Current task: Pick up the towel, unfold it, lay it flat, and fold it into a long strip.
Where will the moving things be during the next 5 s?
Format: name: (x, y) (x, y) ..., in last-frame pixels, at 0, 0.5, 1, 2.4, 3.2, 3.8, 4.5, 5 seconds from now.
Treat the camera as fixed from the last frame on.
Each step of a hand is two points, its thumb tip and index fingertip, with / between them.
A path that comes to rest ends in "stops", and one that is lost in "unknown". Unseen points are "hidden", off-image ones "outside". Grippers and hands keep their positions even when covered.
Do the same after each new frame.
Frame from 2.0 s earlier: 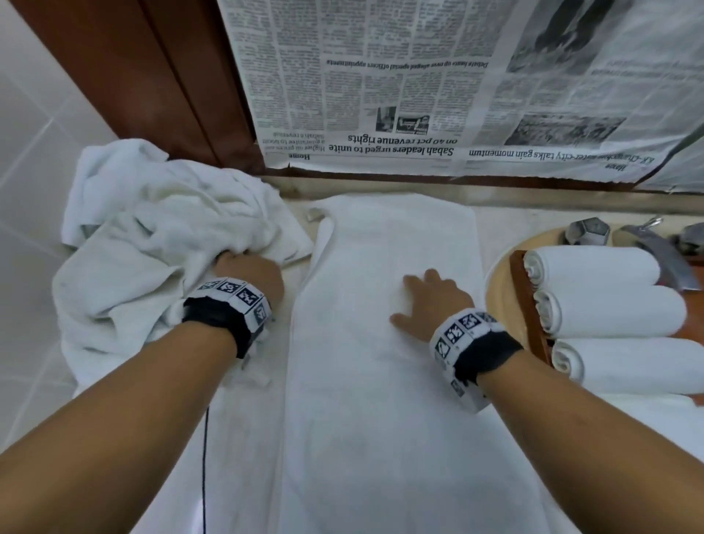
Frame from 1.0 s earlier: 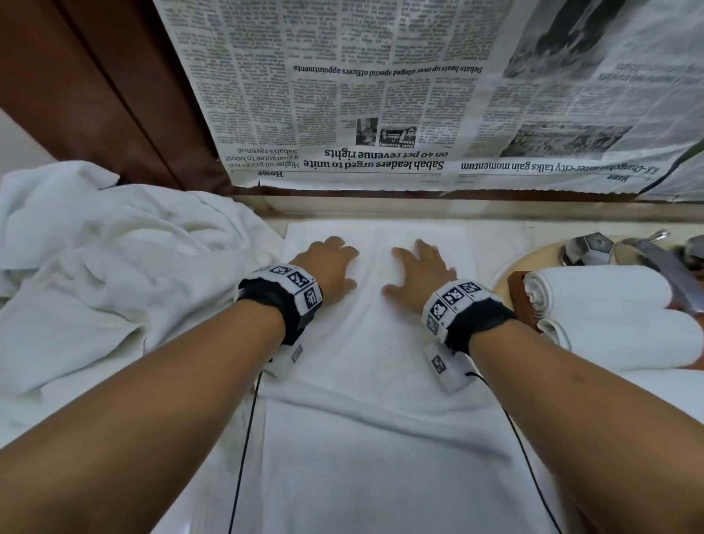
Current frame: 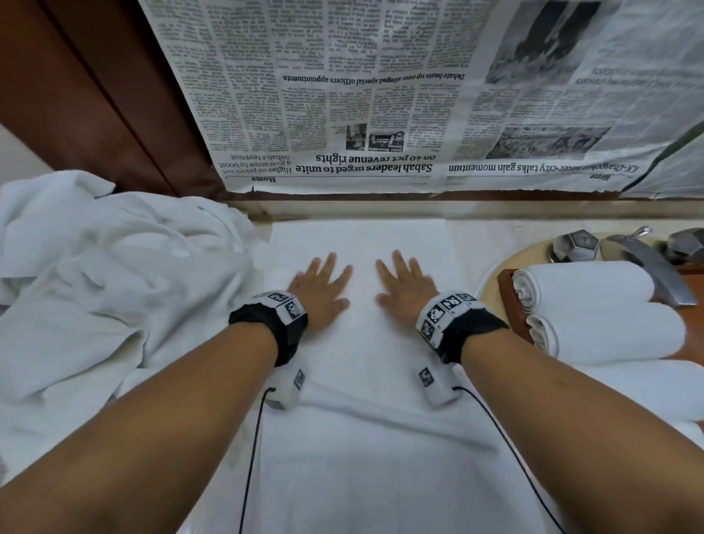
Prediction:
white hand towel with small label: (368, 380) (370, 382) (394, 436) (371, 431) (366, 398) (369, 382) (372, 411) (388, 455)
left hand: (343, 295)/(344, 264) (309, 301)/(304, 282) (355, 405)/(351, 388) (325, 391)/(323, 358) (330, 313)/(336, 282) (329, 282)/(320, 245) (318, 379)/(302, 334) outside/(358, 508)
right hand: (380, 292)/(384, 260) (422, 312)/(429, 282) (422, 411)/(418, 380) (380, 408)/(387, 359) (369, 319)/(372, 281) (398, 290)/(415, 252) (410, 369)/(413, 323) outside/(426, 497)

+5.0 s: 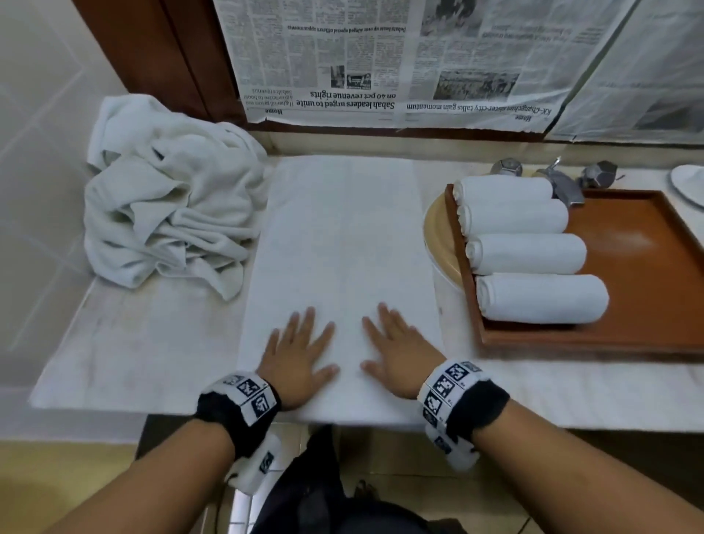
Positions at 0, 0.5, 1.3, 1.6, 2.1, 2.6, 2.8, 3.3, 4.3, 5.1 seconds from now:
white hand towel with small label: (343, 277) (342, 293) (345, 298) (344, 304) (347, 316) (317, 304) (317, 307) (312, 284) (301, 297) (289, 314)
left hand: (336, 364)/(322, 317) (311, 410)/(296, 364) (285, 405)/(277, 364) (269, 391)/(267, 369) (266, 376)/(268, 390) (290, 333)/(271, 341) (307, 314)/(280, 293) (281, 268)/(272, 276) (276, 259)/(269, 274) (224, 403)/(216, 385)
right hand: (366, 359)/(370, 314) (388, 418)/(394, 368) (425, 390)/(449, 378) (429, 397)/(441, 401) (421, 376)/(421, 352) (357, 334)/(358, 293) (395, 293)/(377, 247) (348, 189)/(352, 195) (305, 292)/(312, 267) (309, 313)/(315, 264)

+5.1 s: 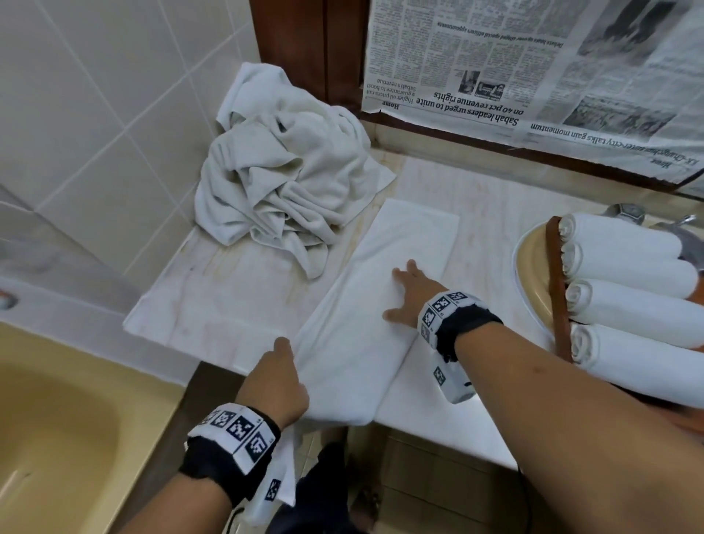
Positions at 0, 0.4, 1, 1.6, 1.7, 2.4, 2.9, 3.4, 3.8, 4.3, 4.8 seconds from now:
white hand towel with small label: (368, 308) (378, 305) (397, 289) (415, 243) (413, 242) (411, 292) (413, 301) (413, 293) (410, 299) stops
left hand: (294, 378)/(290, 359) (283, 348)/(299, 341) (382, 264)/(403, 255) (393, 268)/(400, 261) (375, 309)/(381, 291) (342, 443)/(370, 400) (337, 420)/(356, 401) (358, 405)/(354, 389) (345, 418)/(345, 414) (334, 416)/(340, 413) (347, 418)/(347, 409)
right hand: (385, 313)/(399, 266) (397, 308)/(402, 261) (426, 248)/(431, 234) (414, 295)/(421, 254) (416, 291)/(424, 250) (425, 454)/(423, 411) (427, 453)/(420, 431) (419, 421)/(420, 418) (426, 438)/(426, 425) (413, 494)/(416, 440) (408, 441)/(417, 440)

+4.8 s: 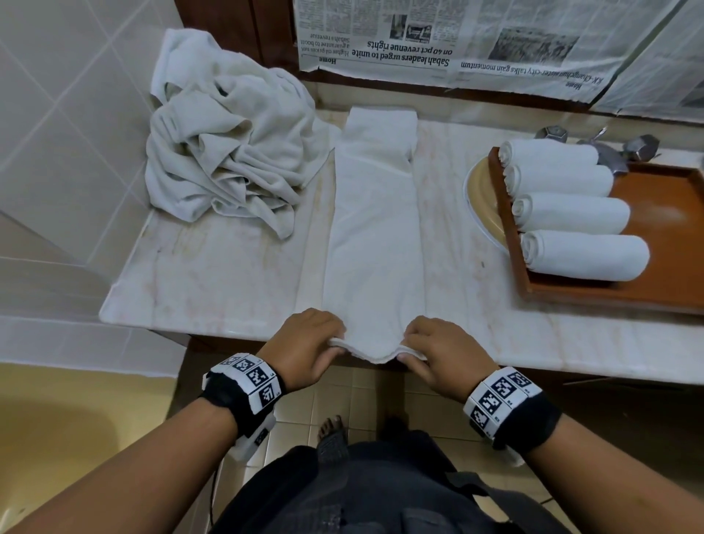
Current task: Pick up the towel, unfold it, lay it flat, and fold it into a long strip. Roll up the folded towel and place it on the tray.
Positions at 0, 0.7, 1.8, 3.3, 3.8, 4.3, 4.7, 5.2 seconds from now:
white hand towel with small label: (375, 233) (374, 264) (379, 206) (382, 183) (378, 226) (381, 268) stops
left hand: (342, 350)/(341, 344) (343, 307)/(337, 315) (363, 161)/(356, 145) (368, 192)/(372, 181) (367, 316)/(367, 274) (338, 362)/(345, 336) (348, 327)/(343, 335) (349, 321)/(342, 325)
right hand: (399, 356)/(407, 357) (393, 322)/(417, 329) (411, 169)/(420, 169) (396, 190)/(393, 183) (393, 310)/(393, 282) (411, 363)/(406, 348) (417, 323)/(414, 324) (410, 360)/(407, 339)

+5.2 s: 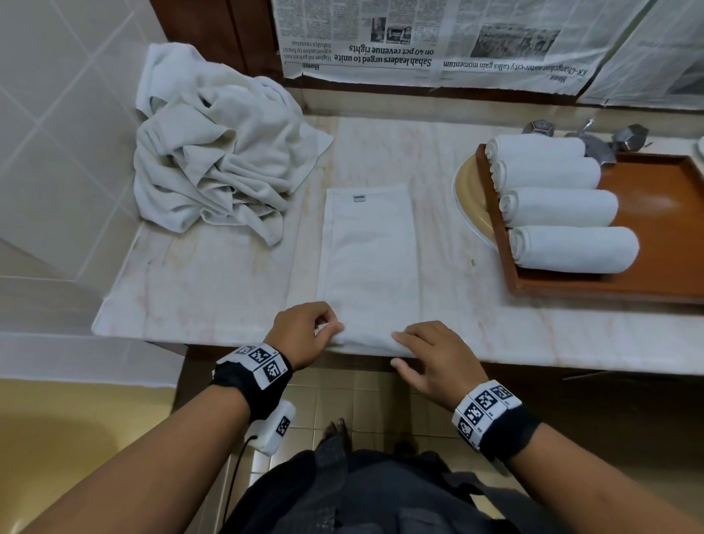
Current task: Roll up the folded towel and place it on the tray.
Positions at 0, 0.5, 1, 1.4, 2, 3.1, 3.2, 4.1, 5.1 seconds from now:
white hand towel with small label: (370, 270) (369, 268) (369, 268) (368, 262) (368, 264) (367, 273) (366, 272) (363, 281) (360, 281)
left hand: (338, 324)/(331, 329) (345, 346)/(334, 335) (344, 314)/(339, 318) (345, 311)/(339, 309) (346, 303)/(340, 307) (347, 312)/(346, 296) (358, 333)/(346, 305) (359, 301)/(343, 308) (365, 297)/(355, 278)
right hand: (400, 361)/(397, 340) (401, 331)/(397, 329) (385, 353)/(389, 332) (387, 319)/(388, 313) (391, 306)/(385, 295) (376, 319)/(380, 306) (377, 313)/(379, 303) (390, 331)/(389, 304) (390, 328)/(380, 297)

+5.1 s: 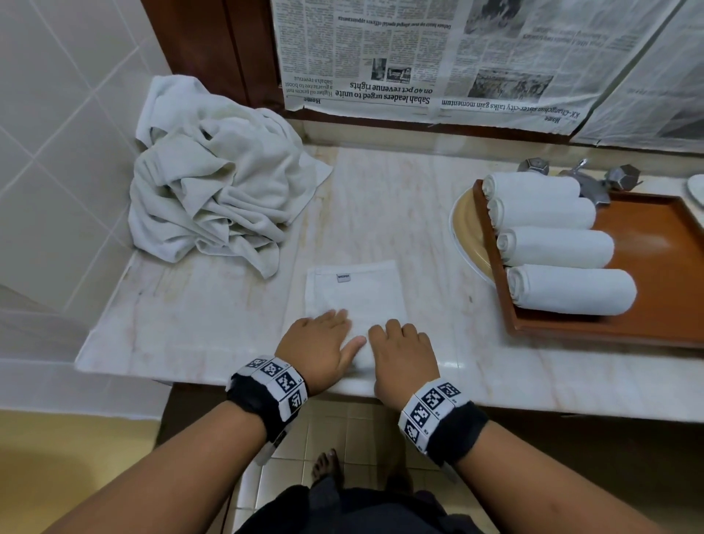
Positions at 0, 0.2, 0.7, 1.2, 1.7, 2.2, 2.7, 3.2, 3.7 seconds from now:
white hand towel with small label: (356, 319) (353, 319) (353, 322) (354, 329) (354, 337) (352, 335) (354, 331) (354, 325) (369, 328)
left hand: (361, 339)/(351, 315) (365, 360)/(329, 343) (347, 349)/(324, 339) (341, 380)/(329, 338) (351, 380)/(332, 337) (349, 362)/(334, 327) (354, 357)/(339, 315) (359, 353)/(346, 307) (363, 347)/(362, 317)
right hand: (387, 369)/(376, 335) (374, 357)/(376, 330) (383, 379)/(373, 326) (369, 353)/(369, 333) (374, 360)/(370, 337) (379, 368)/(372, 333) (373, 360)/(372, 316) (367, 340)/(372, 311) (395, 353)/(388, 319)

